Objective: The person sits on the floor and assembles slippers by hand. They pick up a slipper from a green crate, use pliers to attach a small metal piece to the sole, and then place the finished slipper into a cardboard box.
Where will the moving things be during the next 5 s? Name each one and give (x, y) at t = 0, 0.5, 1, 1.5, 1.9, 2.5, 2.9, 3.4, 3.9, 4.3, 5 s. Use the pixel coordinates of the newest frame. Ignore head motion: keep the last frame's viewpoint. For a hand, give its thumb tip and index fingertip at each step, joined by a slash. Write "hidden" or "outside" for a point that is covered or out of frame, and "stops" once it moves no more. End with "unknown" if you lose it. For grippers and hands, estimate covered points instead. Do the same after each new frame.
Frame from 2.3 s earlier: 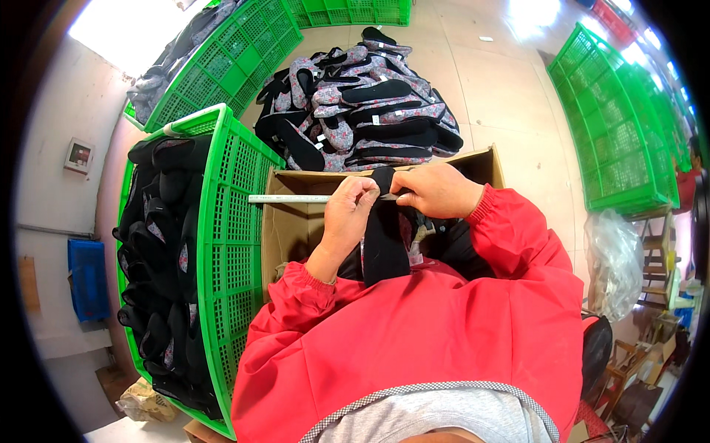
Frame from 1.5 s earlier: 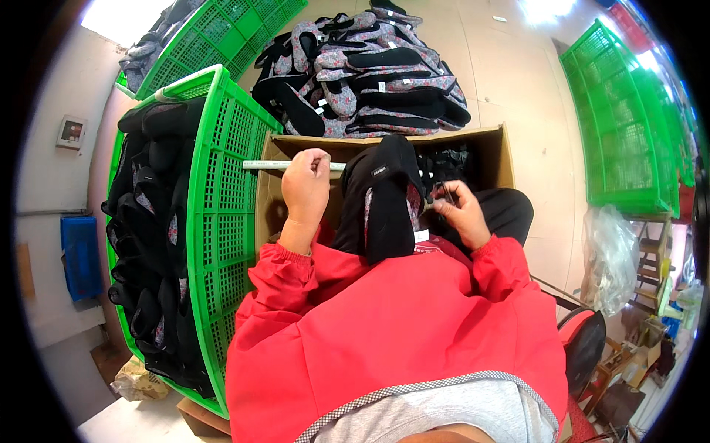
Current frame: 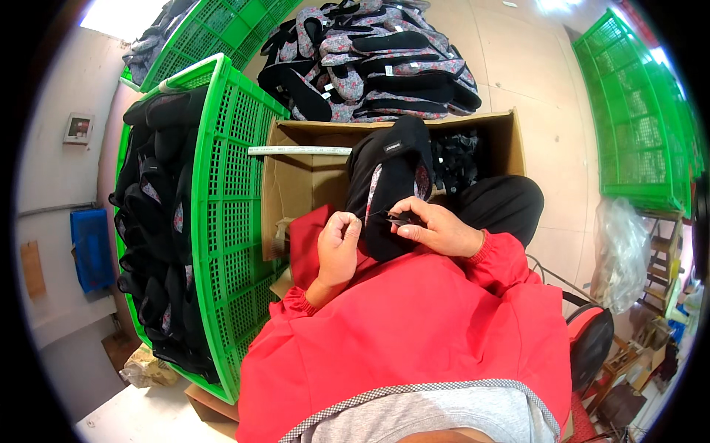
black slipper with floral lining: (396, 186) (391, 176) (390, 172) (395, 191) (395, 191) (389, 187) (372, 163) (377, 148) (380, 148) (437, 145) (417, 177)
small metal thread snips: (402, 218) (367, 218) (356, 220) (366, 225) (369, 245) (387, 241) (421, 206) (434, 196) (436, 185) (433, 193) (429, 208)
left hand: (358, 222)/(358, 226) (337, 217)/(338, 214) (339, 216)/(338, 212) (340, 189)/(337, 192) (454, 151)/(458, 145) (370, 183)/(374, 170) (347, 148)/(344, 135) (349, 131)/(343, 130) (368, 143)/(358, 136) (426, 129)/(422, 122) (400, 186)/(391, 171)
right hand: (399, 233)/(394, 216) (376, 229)/(381, 210) (364, 227)/(367, 209) (369, 237)/(365, 217) (378, 254)/(367, 235) (388, 251)/(377, 242) (415, 222)/(412, 205) (416, 216)/(417, 184) (418, 201)/(420, 176) (439, 203)/(458, 174) (416, 236)/(416, 213)

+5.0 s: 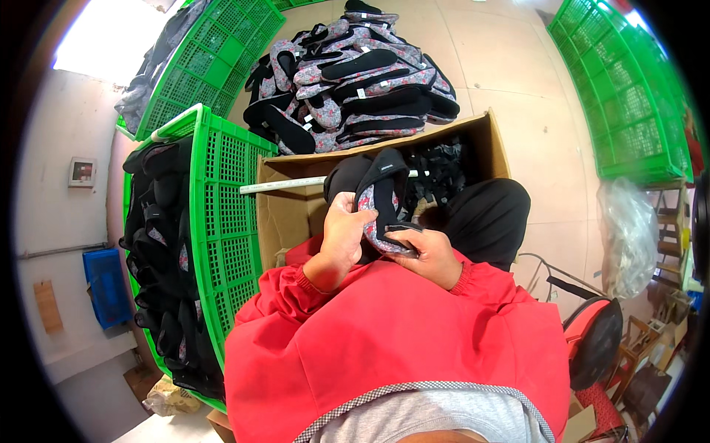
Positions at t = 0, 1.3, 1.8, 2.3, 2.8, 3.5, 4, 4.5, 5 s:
black slipper with floral lining: (383, 202) (347, 202) (341, 208) (348, 209) (356, 226) (352, 233) (346, 232) (341, 226) (352, 224)
small metal thread snips: (402, 229) (363, 159) (364, 185) (371, 188) (393, 209) hidden hidden (366, 205) (380, 197)
left hand: (374, 210)/(365, 197) (344, 224)/(345, 216) (356, 225)/(342, 221) (356, 230)/(343, 224) (339, 230)/(341, 233) (294, 211)/(292, 213) (349, 239)/(332, 215) (361, 237)/(335, 204) (362, 241)/(353, 217)
right hand: (393, 257)/(390, 236) (347, 180)/(351, 181) (349, 189)/(354, 186) (355, 190)/(359, 187) (369, 213)/(370, 207) (364, 223)/(368, 214) (360, 223)/(361, 216) (360, 213)/(359, 212) (377, 209)/(377, 195)

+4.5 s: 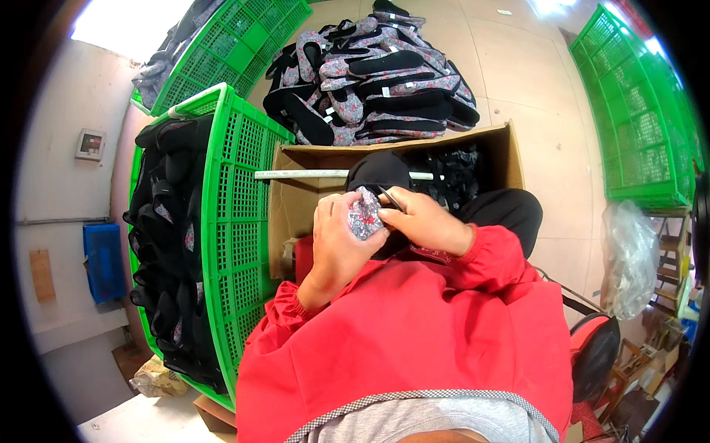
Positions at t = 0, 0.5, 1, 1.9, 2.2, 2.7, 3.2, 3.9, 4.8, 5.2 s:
black slipper with floral lining: (366, 217) (374, 217) (382, 218) (382, 224) (373, 223) (374, 226) (377, 225) (374, 226) (366, 220) (363, 221)
small metal thread snips: (389, 199) (401, 194) (405, 203) (406, 200) (399, 203) (401, 201) (394, 205) (388, 204) (391, 218) (396, 226)
left hand: (380, 231)/(358, 196) (379, 236)/(374, 211) (375, 212)/(370, 191) (363, 208)/(357, 190) (345, 228)/(343, 205) (351, 222)/(333, 202) (351, 209)/(339, 203) (364, 198)/(349, 184) (350, 193)/(356, 176) (330, 171)/(336, 168)
right hand: (383, 207)/(381, 206) (398, 206)/(398, 192) (399, 214)/(407, 207) (394, 216)/(400, 212) (385, 219)/(396, 216) (392, 213)/(397, 202) (387, 217)/(393, 209) (382, 221)/(379, 211) (382, 233)/(381, 225) (390, 240)/(389, 233)

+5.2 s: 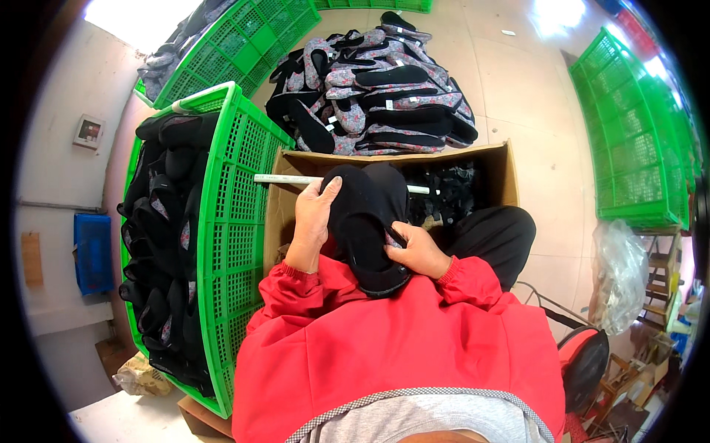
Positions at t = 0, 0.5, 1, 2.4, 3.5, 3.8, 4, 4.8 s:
black slipper with floral lining: (364, 230) (371, 234) (377, 230) (377, 221) (410, 213) (421, 219) (419, 217) (154, 151)
small metal thread snips: (396, 237) (407, 233) (410, 224) (435, 192) hidden hidden hidden (467, 219)
left hand: (336, 179)/(340, 176) (346, 188)/(351, 176) (349, 188)/(361, 170) (322, 184)/(322, 183) (351, 208)/(351, 189) (372, 237)/(379, 227) (371, 235)/(378, 227) (166, 168)/(165, 170)
right hand: (389, 250)/(389, 243) (395, 242)/(396, 226) (390, 236)/(395, 223) (413, 199)/(411, 195) (478, 202)/(462, 201) (483, 191)/(472, 187) (481, 195)/(469, 196) (464, 203)/(457, 205)

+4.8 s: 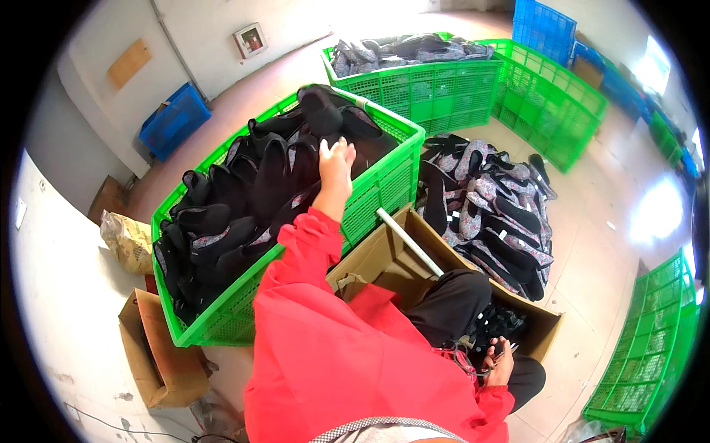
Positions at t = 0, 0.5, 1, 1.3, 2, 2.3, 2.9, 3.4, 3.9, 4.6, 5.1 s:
small metal thread snips: (503, 352) (533, 368) (534, 404) (533, 402) (534, 401) (535, 397) (528, 367) (495, 341) (494, 340) (497, 342) (500, 341)
inside-out floral slipper: (508, 204) (508, 204) (508, 204) (508, 204) (501, 246) (508, 221) (466, 253) (448, 339) (453, 339) (456, 339) (466, 340)
left hand: (344, 141)/(333, 140) (420, 228)/(424, 225) (479, 267)/(486, 248) (498, 231)/(515, 216) (478, 247)/(496, 243) (487, 229)/(491, 214) (510, 224)/(518, 222) (483, 322)/(483, 321) (483, 320)/(485, 320) (478, 325)/(477, 322) (476, 323)/(473, 321)
right hand: (509, 340)/(503, 339) (531, 360)/(531, 353) (534, 395)/(539, 390) (532, 395)/(538, 391) (533, 393)/(538, 389) (535, 388)/(540, 385) (525, 365)/(529, 359) (482, 343)/(484, 335) (484, 341)/(486, 333) (489, 339)/(487, 332) (490, 338)/(491, 329)

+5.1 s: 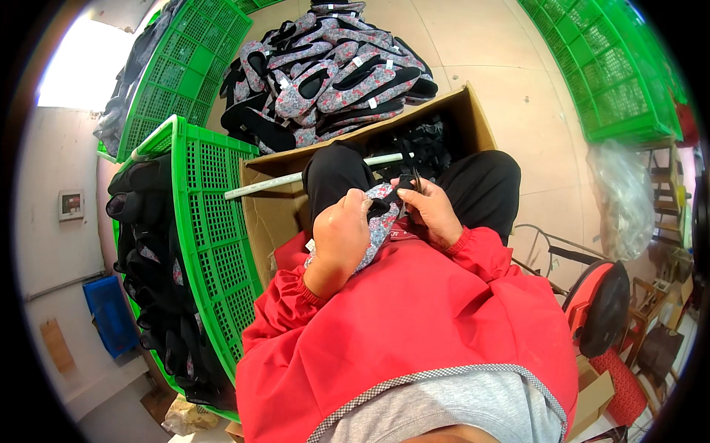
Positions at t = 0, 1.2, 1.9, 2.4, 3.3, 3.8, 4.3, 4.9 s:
small metal thread snips: (416, 182) (377, 210) (379, 206) (424, 207) (429, 170) (408, 210) (399, 194) (400, 194)
inside-out floral slipper: (375, 225) (369, 230) (372, 229) (367, 231) stops
left hand: (365, 200)/(361, 202) (362, 210)/(361, 205) (364, 215)/(363, 206) (358, 174)/(357, 173) (394, 195)/(383, 196) (395, 180)/(393, 188) (400, 182)/(398, 189) (400, 182)/(398, 189)
right hand: (401, 190)/(395, 181) (390, 211)/(390, 213) (387, 206)/(389, 207) (420, 215)/(413, 206) (415, 181)/(409, 176) (414, 203)/(410, 212) (404, 194)/(410, 207) (403, 194)/(408, 206)

